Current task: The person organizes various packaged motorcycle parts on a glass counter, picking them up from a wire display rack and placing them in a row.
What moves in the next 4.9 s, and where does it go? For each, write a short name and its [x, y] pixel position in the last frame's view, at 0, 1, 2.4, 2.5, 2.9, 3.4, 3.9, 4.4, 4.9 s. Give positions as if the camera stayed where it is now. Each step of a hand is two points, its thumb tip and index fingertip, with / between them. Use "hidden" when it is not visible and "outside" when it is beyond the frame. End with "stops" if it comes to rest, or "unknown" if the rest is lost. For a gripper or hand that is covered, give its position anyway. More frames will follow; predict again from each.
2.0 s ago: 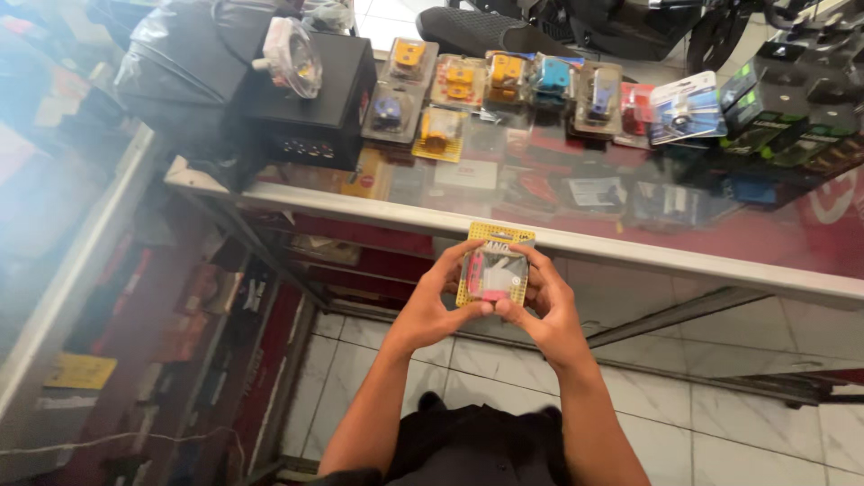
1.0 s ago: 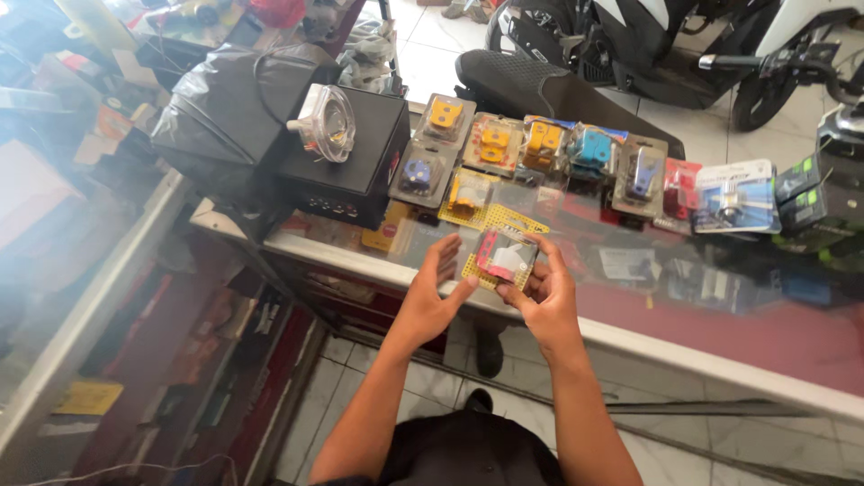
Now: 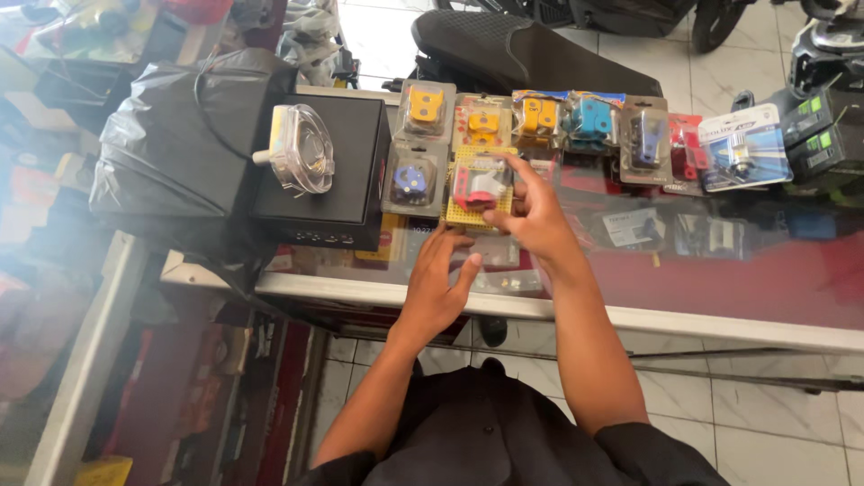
yellow blister pack with red part: [482, 186] [475, 187] [467, 198] [467, 198] [467, 198] hidden hidden hidden hidden
left hand: [477, 258]/[469, 241] [491, 266]/[475, 238] [535, 356]/[545, 333] [543, 379]/[559, 359] [604, 445]/[638, 432] outside outside outside outside
right hand: [485, 217]/[499, 154] [487, 219]/[503, 166] [578, 359]/[600, 329] [587, 386]/[614, 360] outside outside outside outside outside

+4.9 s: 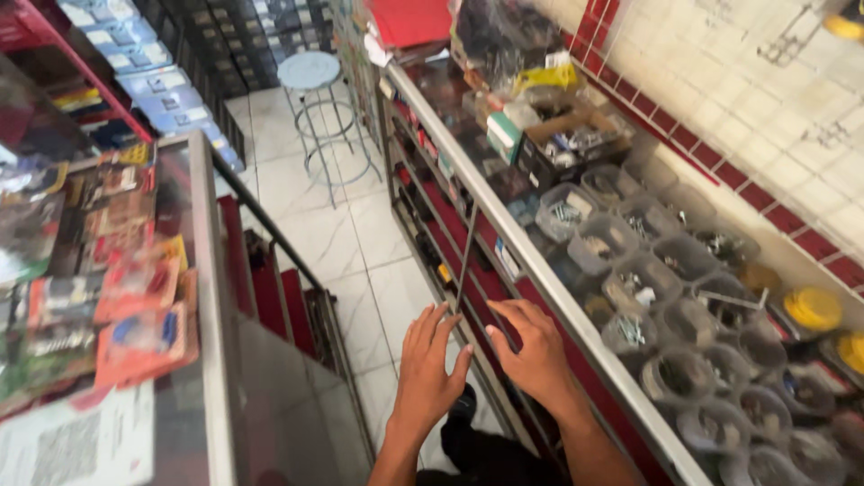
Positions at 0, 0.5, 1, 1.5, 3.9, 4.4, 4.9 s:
left hand: [469, 347]/[457, 315] [493, 192]/[490, 164] [514, 137]/[515, 116] [492, 61]/[496, 41] unknown
right hand: [491, 327]/[491, 301] [502, 169]/[503, 150] [519, 128]/[524, 111] [516, 77]/[522, 62] outside outside outside

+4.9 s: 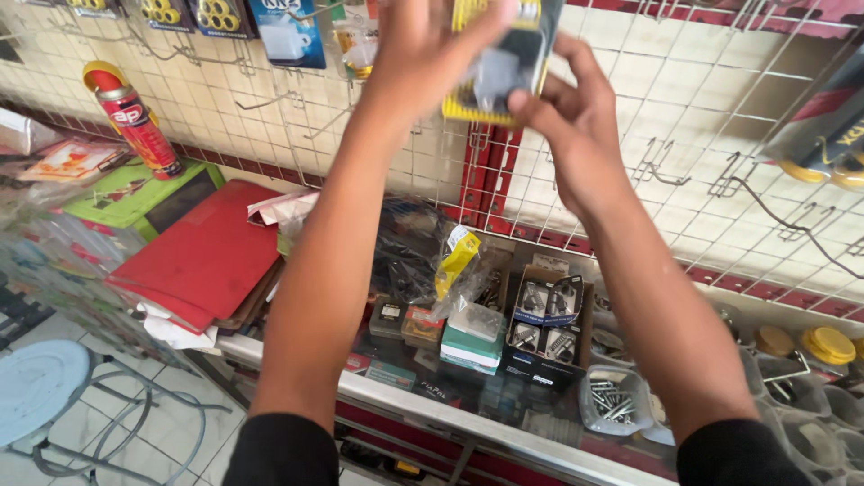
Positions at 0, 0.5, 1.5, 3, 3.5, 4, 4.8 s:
yellow blister pack with black part: [499, 54] [412, 278] [424, 473] outside outside hidden hidden
left hand: [499, 26]/outside [411, 308]/[399, 272] outside/[406, 467] outside unknown
right hand: [508, 97]/[529, 33] [427, 313]/[437, 265] outside/[427, 445] outside outside unknown

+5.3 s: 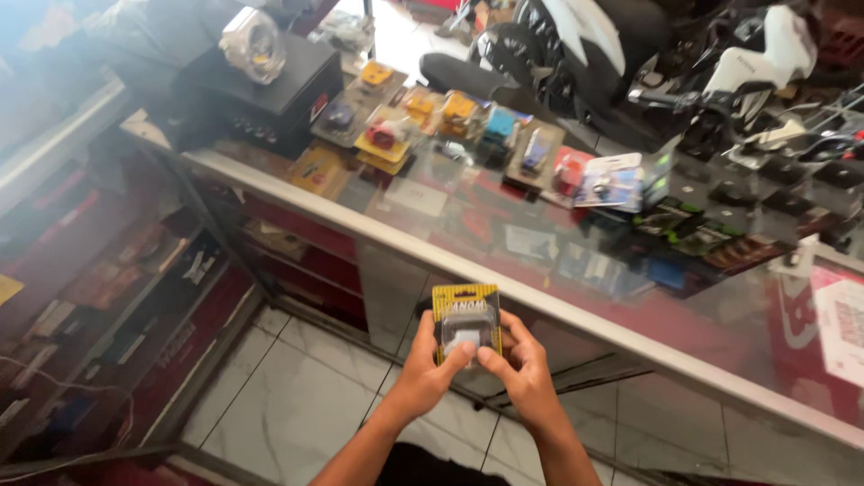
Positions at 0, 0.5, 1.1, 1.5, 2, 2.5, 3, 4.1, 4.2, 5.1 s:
yellow blister pack with black part: [467, 325] [396, 275] [392, 241] [413, 220] [417, 204] [415, 188] [441, 164] [432, 153] [433, 154] [433, 171]
left hand: [468, 348]/[461, 323] [397, 294]/[392, 273] [396, 259]/[388, 241] [417, 238]/[385, 200] [423, 228]/[406, 181] [417, 221]/[408, 162] [425, 216]/[414, 163] [430, 210]/[420, 166] [430, 209]/[420, 167] [439, 227]/[439, 190]
right hand: [482, 351]/[482, 311] [407, 299]/[411, 262] [406, 261]/[404, 227] [429, 239]/[424, 208] [431, 222]/[439, 192] [423, 214]/[434, 175] [438, 181]/[458, 151] [425, 175]/[456, 138] [424, 176]/[456, 139] [451, 209]/[469, 182]

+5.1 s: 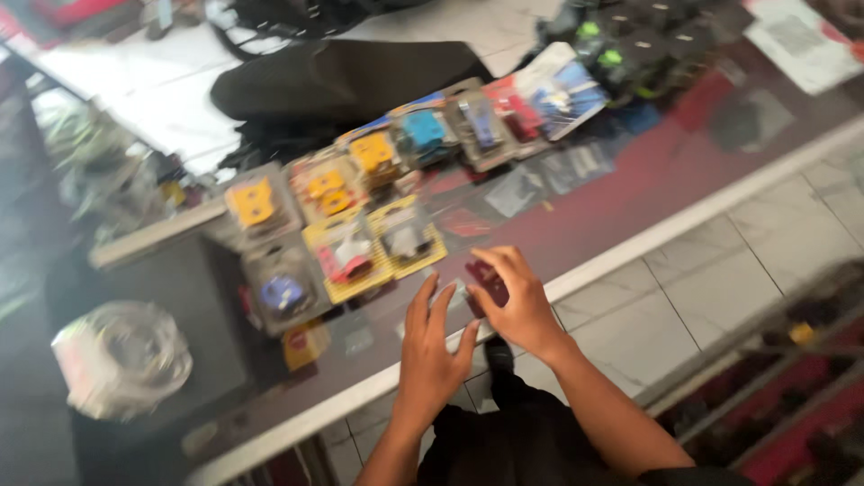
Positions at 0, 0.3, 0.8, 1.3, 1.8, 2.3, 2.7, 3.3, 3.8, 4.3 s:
left hand: [476, 323]/[450, 282] [509, 348]/[504, 317] [629, 425]/[648, 390] outside outside outside outside outside outside unknown
right hand: [471, 289]/[474, 251] [539, 329]/[549, 299] [652, 417]/[673, 392] outside outside outside outside outside outside unknown

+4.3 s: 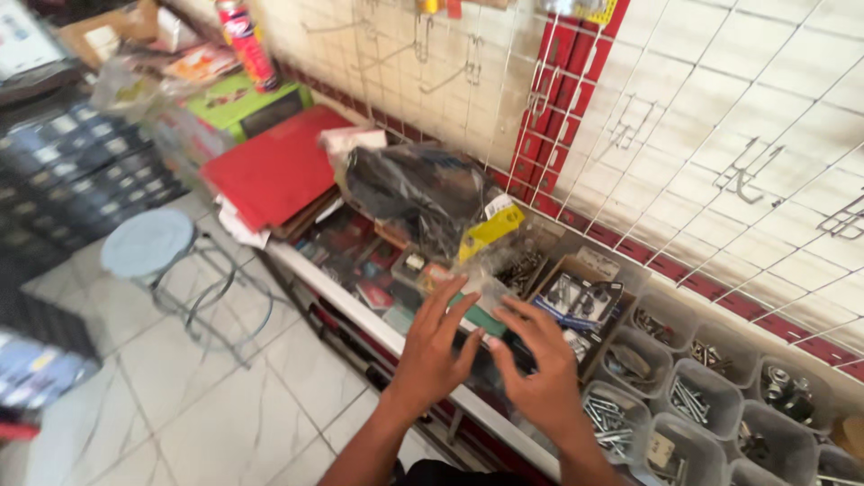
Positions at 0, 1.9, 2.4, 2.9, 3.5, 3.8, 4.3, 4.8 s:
yellow blister pack with silver part: [581, 7] outside outside outside [461, 330] [468, 371] [452, 485] outside
right hand: [493, 342]/[498, 308] outside outside [478, 32]/outside [462, 365]/[489, 309] [480, 408]/[485, 352] outside/[459, 464] outside

